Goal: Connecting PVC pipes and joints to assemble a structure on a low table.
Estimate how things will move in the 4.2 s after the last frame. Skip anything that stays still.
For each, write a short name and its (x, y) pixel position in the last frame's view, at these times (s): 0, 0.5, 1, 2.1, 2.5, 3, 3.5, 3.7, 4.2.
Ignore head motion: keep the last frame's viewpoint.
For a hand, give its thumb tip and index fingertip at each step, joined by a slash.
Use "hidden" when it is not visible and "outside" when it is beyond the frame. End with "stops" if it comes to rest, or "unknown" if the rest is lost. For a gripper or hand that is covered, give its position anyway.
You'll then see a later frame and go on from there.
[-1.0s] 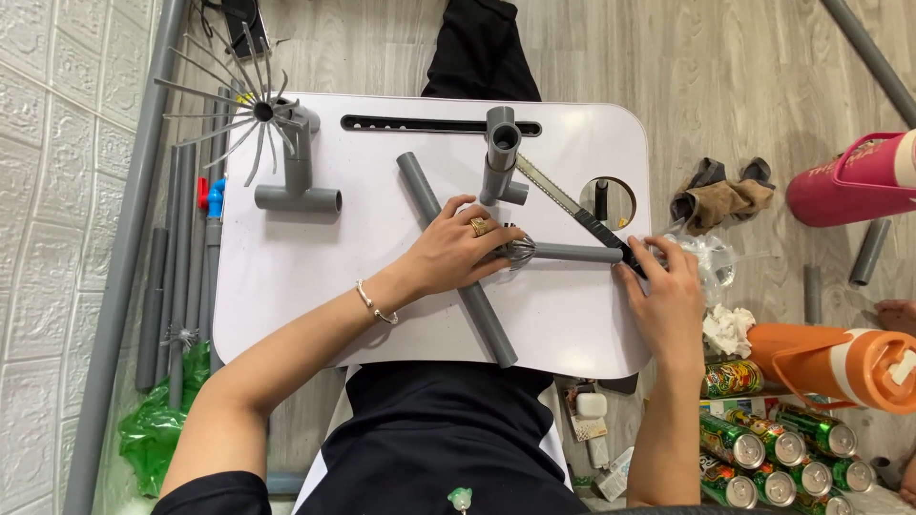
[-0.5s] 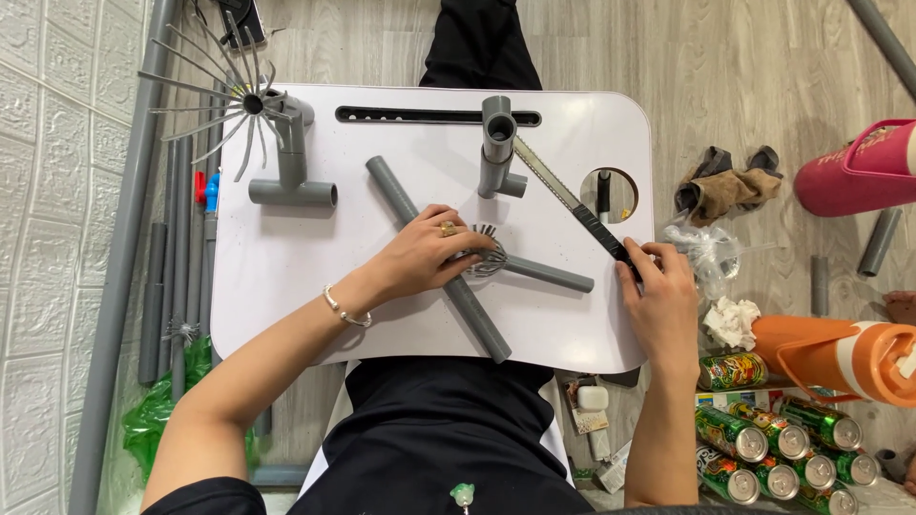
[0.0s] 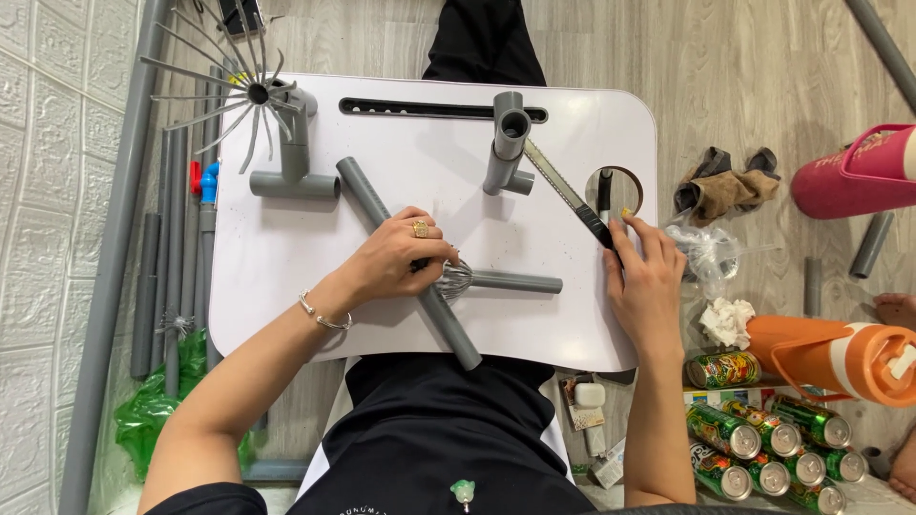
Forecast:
saw blade with black taped handle: (578, 205) (583, 212) (584, 210) (589, 213) (598, 223) (584, 223) (593, 222) (592, 225) (606, 228)
short frayed gray PVC piece: (424, 267) (426, 270) (430, 269) (436, 265) (439, 261) (433, 257) (430, 226) stops
left hand: (442, 257)/(451, 265) (440, 264)/(449, 265) (455, 267)/(451, 264) (464, 276)/(455, 264) (471, 277)/(457, 260) (466, 255)/(458, 250) (448, 357)/(424, 363) (425, 375)/(427, 374) (392, 335)/(399, 307)
right hand: (603, 248)/(608, 218) (603, 244)/(602, 216) (603, 242)/(595, 214) (616, 276)/(630, 265) (623, 289)/(642, 278) (613, 279)/(627, 269) (632, 270)/(636, 248) (631, 267)/(633, 250) (678, 257)/(696, 239)

